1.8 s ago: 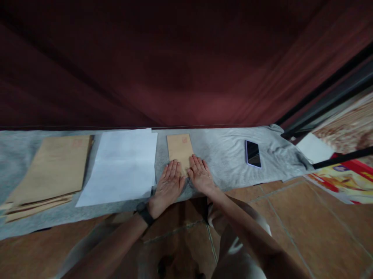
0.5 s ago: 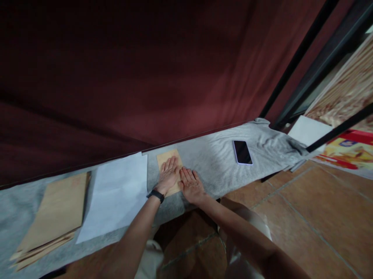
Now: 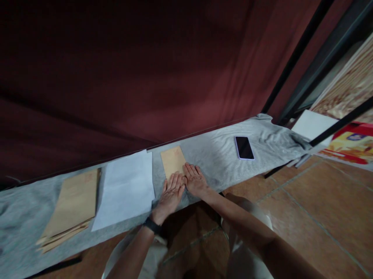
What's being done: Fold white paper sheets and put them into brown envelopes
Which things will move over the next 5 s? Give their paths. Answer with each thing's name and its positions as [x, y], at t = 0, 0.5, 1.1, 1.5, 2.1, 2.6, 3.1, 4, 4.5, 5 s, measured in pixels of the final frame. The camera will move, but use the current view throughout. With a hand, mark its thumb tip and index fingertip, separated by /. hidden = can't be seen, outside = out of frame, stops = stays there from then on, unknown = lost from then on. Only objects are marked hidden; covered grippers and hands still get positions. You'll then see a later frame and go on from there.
small brown envelope: [175, 167] [174, 167] [169, 159] [170, 154] [173, 164] [172, 165] [174, 164] [174, 165] [175, 163] [191, 154]
left hand: [182, 188]/[182, 177] [174, 183]/[169, 171] [167, 167]/[168, 162] [177, 170]/[176, 169] [175, 181]/[172, 170] [169, 177]/[168, 172] [184, 169]/[185, 161] [181, 163]/[182, 155] [180, 181]/[182, 172] [177, 173]/[178, 165]
right hand: [184, 178]/[184, 168] [184, 178]/[184, 167] [180, 176]/[176, 164] [184, 161]/[177, 162] [187, 171]/[183, 163] [178, 182]/[177, 170] [180, 183]/[179, 172] [183, 178]/[182, 167] [189, 170]/[187, 168] [206, 157]/[207, 158]

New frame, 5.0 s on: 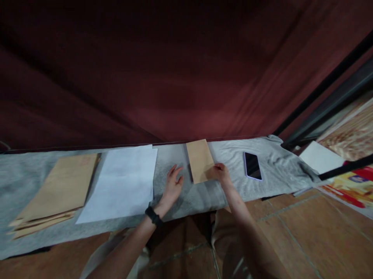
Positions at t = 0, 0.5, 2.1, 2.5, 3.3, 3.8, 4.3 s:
white paper sheet: [123, 183] [123, 180] [152, 176] [157, 177] [162, 175] [163, 185] [162, 184]
left hand: [181, 177]/[184, 169] [152, 178]/[138, 169] [141, 173]/[138, 167] [147, 169]/[146, 169] [147, 171]/[145, 169] [146, 182]/[145, 175] [167, 172]/[165, 163]
right hand: [213, 166]/[214, 167] [200, 169]/[198, 166] [178, 166]/[181, 166] [179, 167]/[180, 165] [182, 163]/[184, 163] [169, 177]/[167, 167] [163, 181]/[160, 170]

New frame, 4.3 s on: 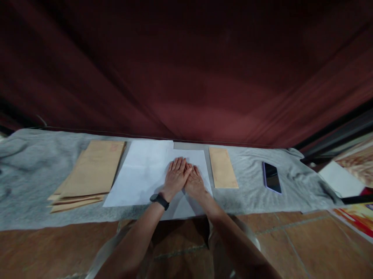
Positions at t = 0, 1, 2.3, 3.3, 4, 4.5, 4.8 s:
white paper sheet: [185, 181] [186, 181] [188, 179] [186, 179] [185, 177] [185, 172] [183, 172]
left hand: [190, 169]/[186, 160] [185, 165]/[184, 154] [182, 195]/[185, 180] [176, 212]/[188, 201] [169, 204]/[173, 193] [169, 182]/[168, 185] [167, 177]/[161, 184]
right hand: [184, 178]/[181, 166] [193, 170]/[196, 160] [186, 194]/[187, 180] [204, 190]/[198, 180] [206, 191]/[205, 193] [204, 178]/[203, 181] [204, 176]/[204, 176]

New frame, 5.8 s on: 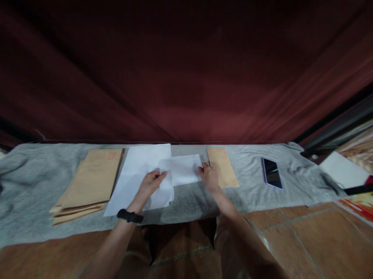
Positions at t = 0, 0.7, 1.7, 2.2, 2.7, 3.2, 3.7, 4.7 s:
left hand: [166, 173]/[160, 181] [165, 173]/[162, 179] [164, 172]/[160, 171] [182, 171]/[180, 162] [182, 175]/[182, 163] [179, 173]/[178, 162] [168, 169]/[163, 161] [182, 168]/[181, 158]
right hand: [200, 168]/[201, 167] [201, 166]/[202, 161] [184, 174]/[185, 164] [186, 174]/[185, 164] [184, 166]/[181, 160] [182, 166]/[181, 159] [192, 166]/[195, 158] [182, 166]/[181, 159]

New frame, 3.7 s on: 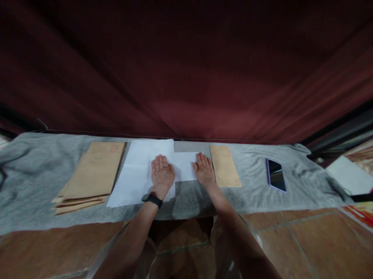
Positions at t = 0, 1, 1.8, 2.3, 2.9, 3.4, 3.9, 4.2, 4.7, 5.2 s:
left hand: [170, 165]/[165, 156] [184, 165]/[183, 155] [175, 165]/[169, 156] [182, 166]/[180, 156] [177, 168]/[172, 157] [176, 168]/[174, 157] [173, 167]/[170, 157] [185, 165]/[183, 154] [183, 165]/[179, 155] [178, 165]/[175, 155]
right hand: [194, 164]/[198, 155] [185, 163]/[183, 155] [197, 164]/[201, 156] [185, 168]/[184, 159] [195, 166]/[197, 157] [182, 168]/[181, 159] [190, 166]/[192, 157] [193, 166]/[196, 157] [196, 166]/[200, 156] [184, 171]/[184, 161]

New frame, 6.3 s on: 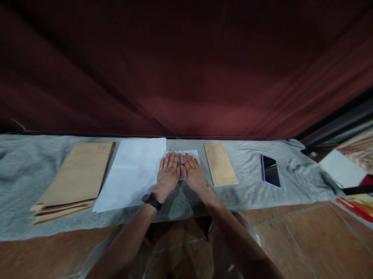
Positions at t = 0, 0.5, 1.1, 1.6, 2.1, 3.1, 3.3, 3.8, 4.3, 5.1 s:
white paper sheet: [178, 165] [178, 166] [178, 165] [178, 165] [177, 166] [180, 161] [193, 147] [186, 159] [176, 169] [179, 169]
left hand: [177, 167]/[176, 155] [171, 166]/[168, 156] [160, 164]/[155, 154] [175, 167]/[174, 156] [158, 167]/[153, 158] [162, 158]/[165, 155] [166, 158]/[169, 157] [170, 164]/[166, 153] [156, 167]/[155, 154] [185, 177]/[188, 163]
right hand: [183, 167]/[184, 157] [185, 168]/[187, 158] [192, 167]/[194, 157] [181, 168]/[181, 158] [190, 167]/[193, 157] [180, 174]/[177, 160] [198, 157]/[191, 152] [200, 159]/[198, 155] [198, 167]/[198, 161] [184, 177]/[180, 165]

